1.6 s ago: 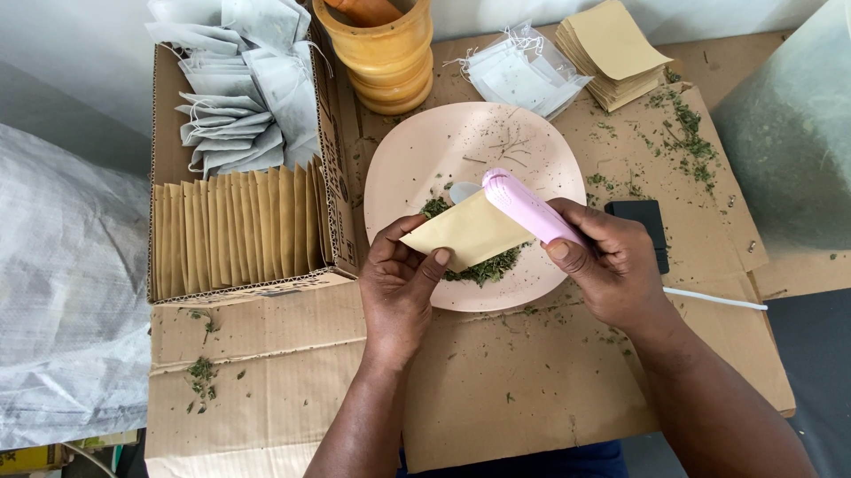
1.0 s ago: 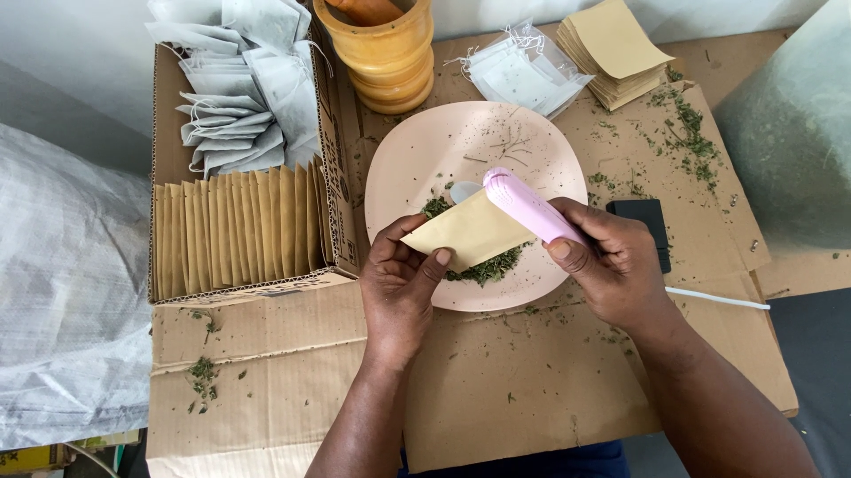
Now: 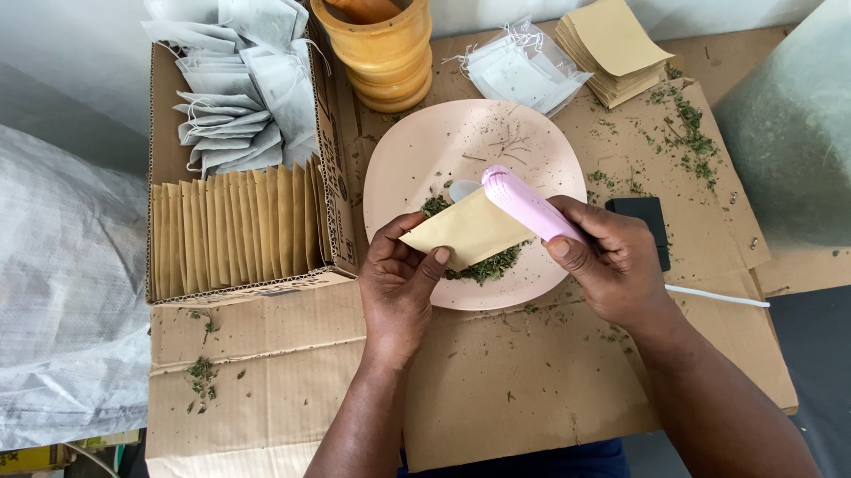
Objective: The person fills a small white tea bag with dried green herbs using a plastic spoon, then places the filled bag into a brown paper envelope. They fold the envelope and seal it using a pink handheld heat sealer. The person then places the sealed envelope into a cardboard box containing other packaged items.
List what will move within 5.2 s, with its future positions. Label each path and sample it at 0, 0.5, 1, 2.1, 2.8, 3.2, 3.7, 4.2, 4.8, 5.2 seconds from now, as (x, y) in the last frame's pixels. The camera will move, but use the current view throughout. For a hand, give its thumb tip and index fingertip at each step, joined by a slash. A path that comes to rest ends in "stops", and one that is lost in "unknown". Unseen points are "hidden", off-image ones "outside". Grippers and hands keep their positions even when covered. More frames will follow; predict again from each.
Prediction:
pink handheld heat sealer: (544, 219) (544, 218) (544, 219) (543, 219) (543, 220) (543, 219) (543, 220) (543, 220) (679, 132) (682, 154)
right hand: (553, 241)/(546, 207) (553, 238)/(545, 205) (555, 238)/(547, 205) (554, 241)/(546, 208) (554, 242)/(547, 207) (553, 242)/(548, 208) (552, 242)/(547, 208) (553, 243)/(546, 209) (668, 156)/(674, 121) (675, 169)/(686, 159)

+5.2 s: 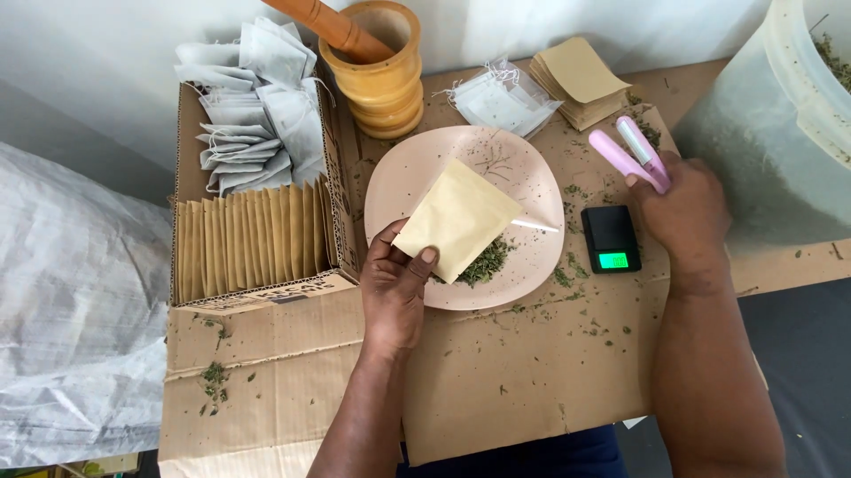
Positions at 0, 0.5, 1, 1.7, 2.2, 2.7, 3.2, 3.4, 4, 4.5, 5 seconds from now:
brown paper envelope: (456, 220) (456, 219) (472, 216) (484, 252) (342, 162) (236, 191) (242, 194) (248, 193) (260, 192) (284, 215) hidden
left hand: (429, 253)/(407, 220) (432, 253)/(408, 222) (452, 254)/(423, 224) (491, 214)/(501, 181) (286, 146)/(297, 102) (207, 216)/(195, 211) (223, 223)/(215, 212) (232, 222)/(221, 211) (243, 222)/(240, 214) (281, 251)/(285, 248) (338, 219)/(272, 157)
right hand: (637, 179)/(647, 171) (632, 179)/(638, 167) (498, 239)/(494, 230) (506, 242)/(496, 233) (527, 222)/(521, 193) (511, 232)/(504, 208) stops

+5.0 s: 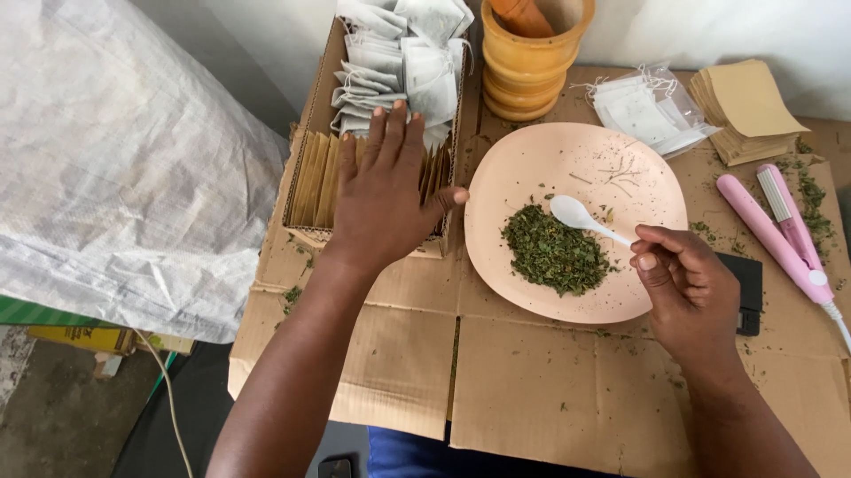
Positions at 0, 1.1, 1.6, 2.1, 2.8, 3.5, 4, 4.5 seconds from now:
small white tea bag: hidden hidden hidden hidden hidden hidden (473, 69) (596, 249)
left hand: (469, 192)/(416, 113) (467, 189)/(419, 129) (468, 191)/(418, 131) (375, 82)/(361, 64) (404, 6)/(393, 10) unknown
right hand: (643, 258)/(641, 233) (645, 258)/(644, 233) (648, 258)/(646, 233) (646, 258)/(643, 235) (654, 259)/(650, 242) (655, 259)/(649, 239) (639, 268)/(637, 238) (605, 261)/(622, 224)

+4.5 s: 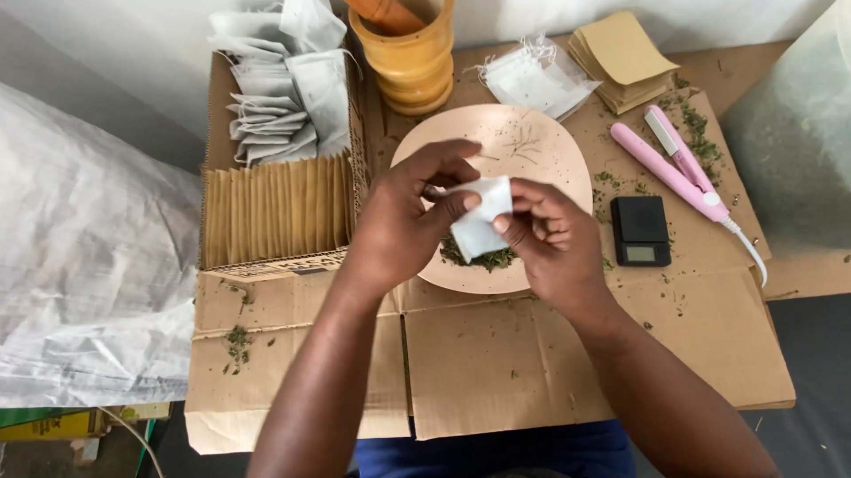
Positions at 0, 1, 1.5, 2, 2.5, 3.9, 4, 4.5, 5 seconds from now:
small white tea bag: (480, 216) (479, 221) (487, 210) (493, 210) (499, 216) (465, 192) (459, 192) stops
left hand: (479, 199)/(477, 156) (472, 215)/(474, 185) (491, 228)/(476, 182) (489, 224)/(480, 198) (490, 225)/(481, 204) (473, 220)/(457, 190) (469, 217)/(453, 191) stops
right hand: (495, 226)/(501, 189) (490, 224)/(489, 200) (520, 211)/(519, 210) (515, 210)/(512, 207) (509, 212)/(509, 211) (654, 192)/(646, 181) (686, 215)/(673, 204) (686, 261)/(666, 248) (692, 257)/(674, 241)

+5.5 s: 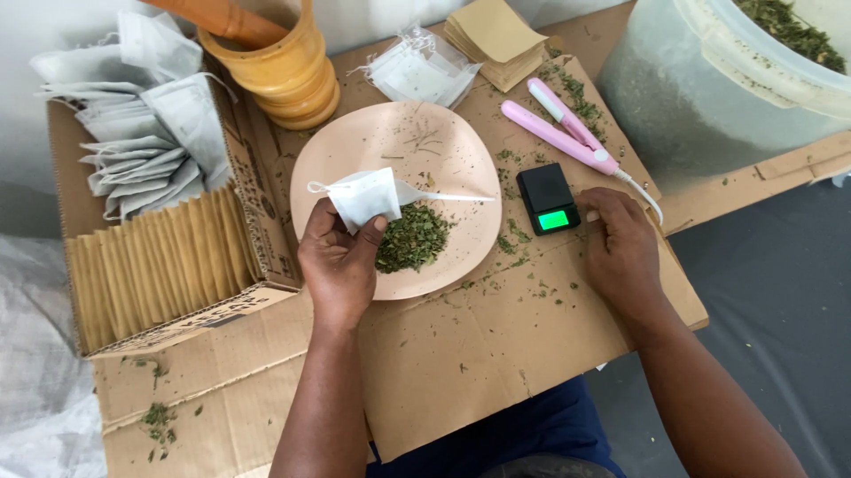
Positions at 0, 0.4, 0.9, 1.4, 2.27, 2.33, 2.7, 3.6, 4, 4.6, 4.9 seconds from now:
small white tea bag: (364, 198) (373, 201) (374, 205) (377, 203) (379, 204) (381, 204) (386, 205) (395, 210) (407, 222) (559, 173) (549, 173)
left hand: (380, 217)/(362, 202) (386, 220)/(369, 203) (387, 223)/(372, 206) (394, 220)/(375, 201) (395, 225)/(374, 204) (397, 227)/(375, 204) (399, 224)/(383, 205) (405, 230)/(392, 211) (401, 232)/(397, 220) (384, 222)/(382, 207) (385, 222)/(383, 207)
right hand: (597, 206)/(580, 197) (595, 206)/(581, 193) (595, 208)/(578, 194) (590, 208)/(575, 191) (587, 207)/(573, 187) (588, 205)/(577, 185) (589, 206)/(589, 180) (426, 226)/(426, 205) (439, 230)/(439, 211) (581, 187)/(585, 164) (570, 186)/(576, 163)

